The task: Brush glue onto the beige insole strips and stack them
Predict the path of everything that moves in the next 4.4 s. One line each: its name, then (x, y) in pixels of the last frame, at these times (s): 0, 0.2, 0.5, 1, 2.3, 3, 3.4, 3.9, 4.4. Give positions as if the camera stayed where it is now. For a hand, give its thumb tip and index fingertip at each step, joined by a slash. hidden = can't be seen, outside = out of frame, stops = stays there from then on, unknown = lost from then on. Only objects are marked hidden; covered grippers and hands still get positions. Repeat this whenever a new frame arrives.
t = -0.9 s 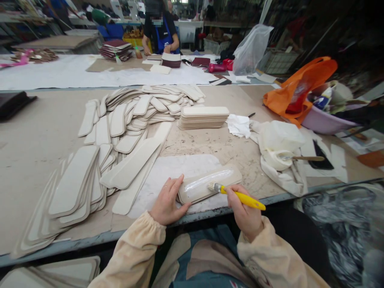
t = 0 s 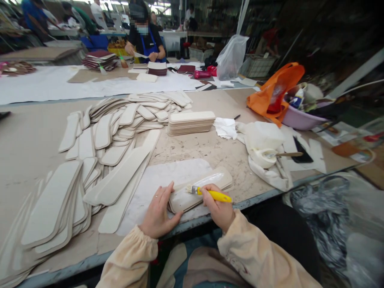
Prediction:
yellow-handled glue brush: (210, 194) (228, 185) (247, 179) (215, 219) (203, 209) (247, 192) (252, 199) (257, 197) (259, 195)
beige insole strip: (118, 175) (118, 175) (118, 175) (118, 175) (118, 175) (118, 175) (118, 175) (128, 167) (120, 161)
left hand: (179, 210)/(174, 184) (179, 209)/(174, 184) (178, 209)/(173, 184) (179, 208)/(174, 184) (179, 209)/(175, 184) (178, 208)/(175, 185) (169, 203)/(165, 182) (125, 183)/(119, 182) (99, 177)/(102, 177)
right hand: (203, 191)/(201, 196) (223, 180)/(220, 185) (241, 174)/(237, 177) (210, 214)/(205, 213) (199, 204)/(197, 211) (239, 189)/(234, 187) (243, 192)/(238, 188) (249, 191)/(244, 186) (251, 190)/(246, 183)

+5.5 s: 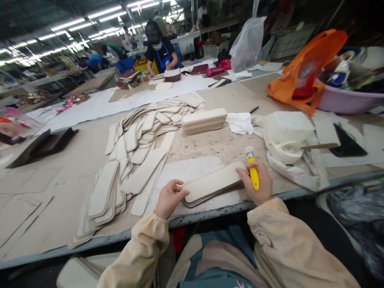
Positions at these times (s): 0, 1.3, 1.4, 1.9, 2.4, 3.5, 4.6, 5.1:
yellow-handled glue brush: (253, 170) (219, 189) (228, 182) (246, 174) (255, 167) (255, 129) (259, 128) (260, 130)
glue-coated beige insole strip: (215, 190) hidden hidden hidden (212, 184) (220, 158) (223, 157) (224, 157)
beige insole strip: (214, 182) (209, 184) (209, 184) (212, 183) (212, 180) (220, 155) (224, 154) (225, 154)
left hand: (189, 190)/(183, 185) (191, 190)/(185, 185) (190, 190)/(185, 185) (189, 190)/(185, 185) (190, 193)/(183, 192) (198, 176)/(194, 180) (203, 173)/(197, 177) (203, 172)/(197, 176)
right hand: (239, 169)/(247, 167) (211, 194)/(214, 189) (219, 187)/(222, 183) (237, 175)/(240, 172) (240, 167)/(249, 166) (241, 131)/(249, 129) (245, 131)/(253, 128) (246, 131)/(254, 128)

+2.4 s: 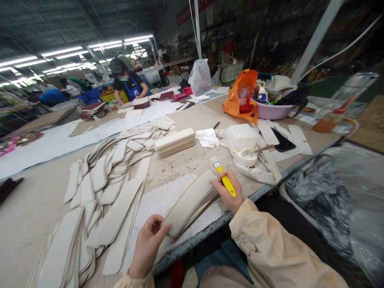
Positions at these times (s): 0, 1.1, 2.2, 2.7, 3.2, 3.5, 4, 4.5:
yellow-handled glue brush: (224, 178) (216, 146) (219, 144) (220, 145) (219, 146) (221, 146) (214, 142) (197, 126)
glue-coated beige insole strip: (191, 206) (195, 173) (199, 170) (200, 170) (198, 170) (198, 167) (181, 156) (172, 133)
beige insole strip: (190, 202) (190, 180) (192, 178) (193, 177) (192, 177) (195, 173) (182, 161) (173, 135)
left hand: (171, 222)/(165, 223) (176, 201)/(174, 207) (180, 197)/(177, 202) (180, 196)/(177, 201) (179, 194)/(177, 199) (179, 192)/(182, 192) (163, 173)/(161, 176) (154, 138)/(150, 137)
right hand: (213, 181)/(220, 178) (205, 149)/(211, 146) (209, 148)/(214, 145) (210, 149)/(215, 145) (210, 148)/(215, 145) (211, 148)/(217, 144) (205, 143)/(209, 142) (192, 127)/(194, 125)

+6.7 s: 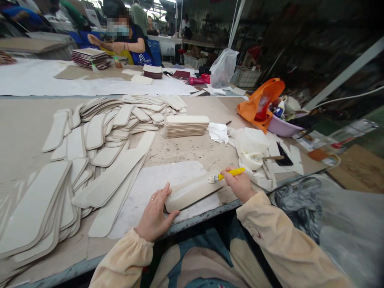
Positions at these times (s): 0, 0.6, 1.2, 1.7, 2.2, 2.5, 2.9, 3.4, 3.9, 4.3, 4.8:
yellow-handled glue brush: (228, 174) (192, 221) (218, 189) (206, 195) (208, 196) (194, 193) (211, 183) (227, 184) (223, 187) (223, 197) (208, 210)
right hand: (223, 171)/(223, 177) (189, 218)/(189, 219) (210, 187)/(210, 193) (198, 193)/(198, 198) (202, 194)/(202, 200) (189, 190)/(190, 196) (206, 179)/(207, 186) (222, 183)/(219, 182) (218, 187)/(215, 188) (218, 195)/(214, 195) (202, 208)/(198, 211)

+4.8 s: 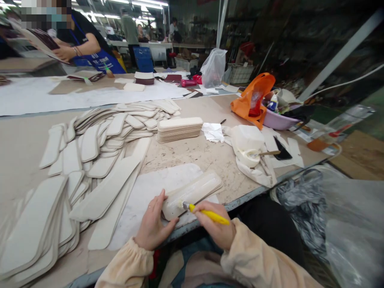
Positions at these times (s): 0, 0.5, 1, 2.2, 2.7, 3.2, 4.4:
yellow-handled glue brush: (206, 214) (200, 199) (196, 202) (217, 206) (204, 226) (230, 200) (241, 196)
beige insole strip: (106, 189) (106, 189) (106, 189) (106, 189) (106, 189) (106, 189) (118, 180)
left hand: (176, 216)/(165, 190) (176, 218)/(163, 190) (176, 218)/(162, 189) (175, 214)/(166, 190) (175, 215)/(166, 191) (175, 214)/(167, 190) (117, 193)/(111, 188)
right hand: (200, 212)/(196, 215) (193, 197)/(193, 202) (188, 202)/(187, 207) (214, 203)/(212, 202) (200, 224)/(197, 224) (222, 201)/(218, 201) (235, 193)/(231, 190)

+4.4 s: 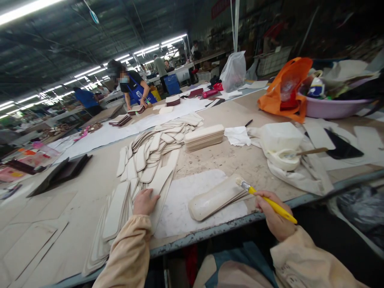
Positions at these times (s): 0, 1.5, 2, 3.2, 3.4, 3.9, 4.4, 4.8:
yellow-handled glue brush: (268, 202) (271, 195) (252, 176) (249, 178) (249, 178) (242, 183) (244, 184) (248, 181)
beige insole strip: (157, 184) (231, 223) (219, 192) (216, 195) stops
left hand: (157, 194)/(154, 191) (213, 238)/(212, 233) (197, 204)/(190, 200) (197, 203)/(192, 202) stops
right hand: (259, 198)/(256, 196) (254, 195)/(265, 194) (240, 179)/(248, 177) (241, 181)/(243, 180) (241, 180)/(244, 181) (234, 187)/(234, 186) (236, 189)/(238, 185) (241, 184)/(243, 182)

